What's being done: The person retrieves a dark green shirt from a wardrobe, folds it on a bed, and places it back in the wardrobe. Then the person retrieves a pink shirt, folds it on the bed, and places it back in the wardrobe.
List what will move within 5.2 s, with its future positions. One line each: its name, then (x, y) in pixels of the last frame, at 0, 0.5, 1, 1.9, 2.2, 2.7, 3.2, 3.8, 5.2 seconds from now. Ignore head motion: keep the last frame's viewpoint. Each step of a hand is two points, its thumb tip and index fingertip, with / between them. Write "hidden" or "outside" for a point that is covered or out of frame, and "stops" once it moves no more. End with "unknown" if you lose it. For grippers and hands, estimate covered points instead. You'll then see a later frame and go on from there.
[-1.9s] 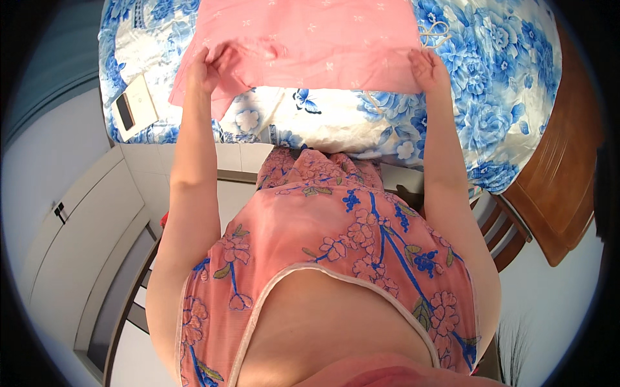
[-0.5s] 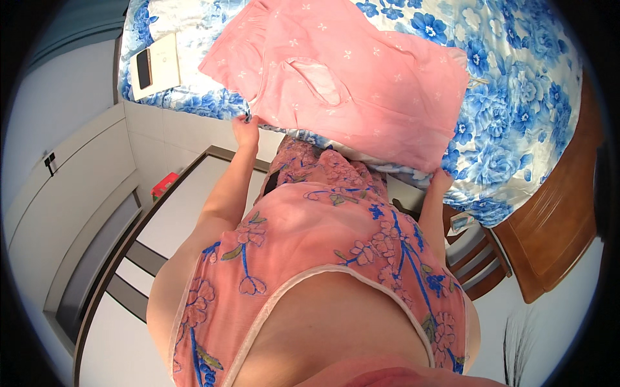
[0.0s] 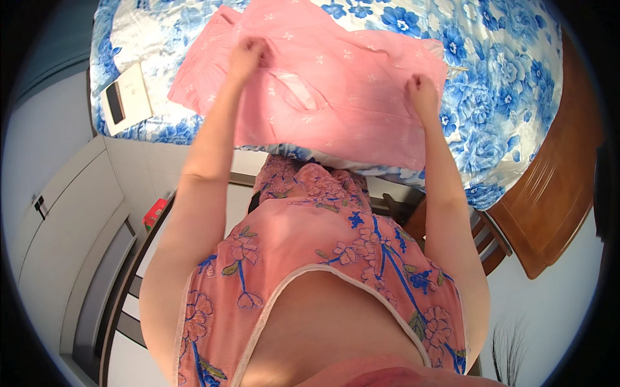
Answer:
pink shirt with white bow print: (337, 92) (340, 87) (348, 120) (323, 127) (329, 121) (341, 124) (358, 122) (354, 127) (322, 102)
left hand: (263, 45)/(266, 44) (262, 8)/(254, 2) (219, 122)/(222, 114) (228, 55)/(224, 51) (228, 50)/(223, 42) (268, 70)/(268, 62) (284, 125)/(288, 117) (289, 125)/(293, 114) (246, 77)/(238, 56)
right hand: (411, 81)/(414, 76) (423, 57)/(420, 51) (430, 129)/(429, 124) (416, 102)/(418, 100) (419, 101)/(421, 96) (414, 111)/(419, 106) (422, 119)/(424, 122) (449, 105)/(442, 107) (396, 111)/(415, 97)

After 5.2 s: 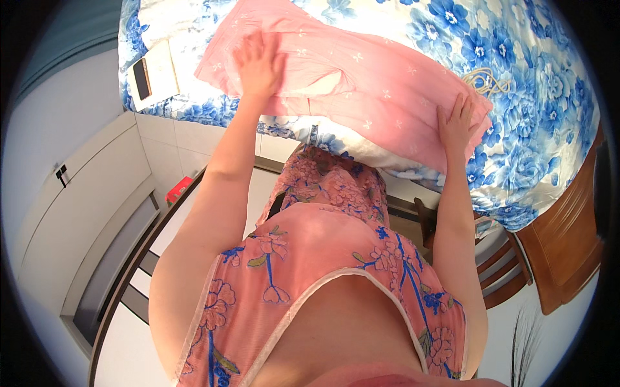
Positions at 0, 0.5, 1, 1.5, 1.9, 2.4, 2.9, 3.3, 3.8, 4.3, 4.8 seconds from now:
pink shirt with white bow print: (360, 87) (342, 89) (374, 103) (374, 103) (374, 103) (374, 103) (374, 103) (374, 103) (419, 120) (430, 159) (322, 88)
folded pink shorts: (231, 41) (240, 36) (182, 57) (238, 61) (326, 74) (334, 77) (339, 74) (339, 74) (339, 74) (339, 74) hidden
left hand: (284, 56)/(275, 35) (247, 52)/(219, 35) (170, 50)/(169, 48) (194, 64)/(203, 41) (332, 94)/(344, 92) (303, 87)/(320, 83) (296, 83)/(291, 69) (264, 80)/(249, 77) (361, 107)/(367, 82) (381, 113)/(379, 81) (295, 71)/(297, 61)
right hand: (441, 107)/(461, 95) (418, 131)/(435, 115) (417, 142)/(432, 126) (397, 133)/(411, 120) (393, 103)/(387, 102) (389, 96)/(383, 95) (381, 104)/(389, 94) (412, 119)/(423, 112) (461, 131)/(468, 138) (451, 123)/(453, 118) (351, 114)/(360, 95)

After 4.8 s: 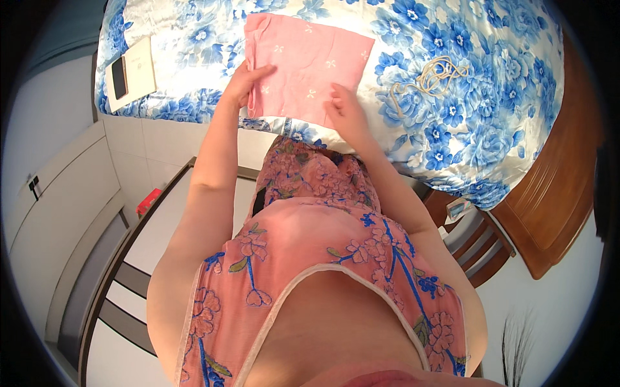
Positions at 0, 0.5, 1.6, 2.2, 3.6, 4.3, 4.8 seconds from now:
pink shirt with white bow print: (305, 70) (285, 60) (253, 36) (231, 36) (285, 55) (294, 48) (310, 61)
left hand: (269, 66)/(270, 58) (249, 66)/(246, 64) (261, 52)/(282, 69) (289, 70)/(297, 76) (274, 91)/(281, 86) (312, 104)/(318, 103) (305, 76)/(300, 55)
right hand: (324, 104)/(331, 86) (321, 109)/(320, 83) (277, 73)/(284, 75) (293, 82)/(296, 91) (334, 89)/(343, 84) (317, 79)/(320, 83) (309, 101)/(310, 100)

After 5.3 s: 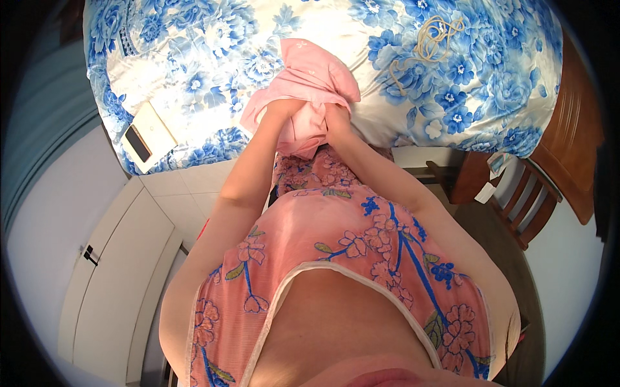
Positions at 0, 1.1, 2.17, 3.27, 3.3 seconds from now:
pink shirt with white bow print: (305, 89) (304, 117) (282, 141) (292, 202) (296, 209)
left hand: (304, 94)/(295, 84) (316, 133)/(300, 106) (319, 185)/(319, 162) (290, 238)/(324, 240) (287, 242)/(319, 245)
right hand: (323, 100)/(318, 96) (304, 141)/(316, 113) (339, 79)/(319, 52) (313, 143)/(301, 154) (312, 143)/(297, 155)

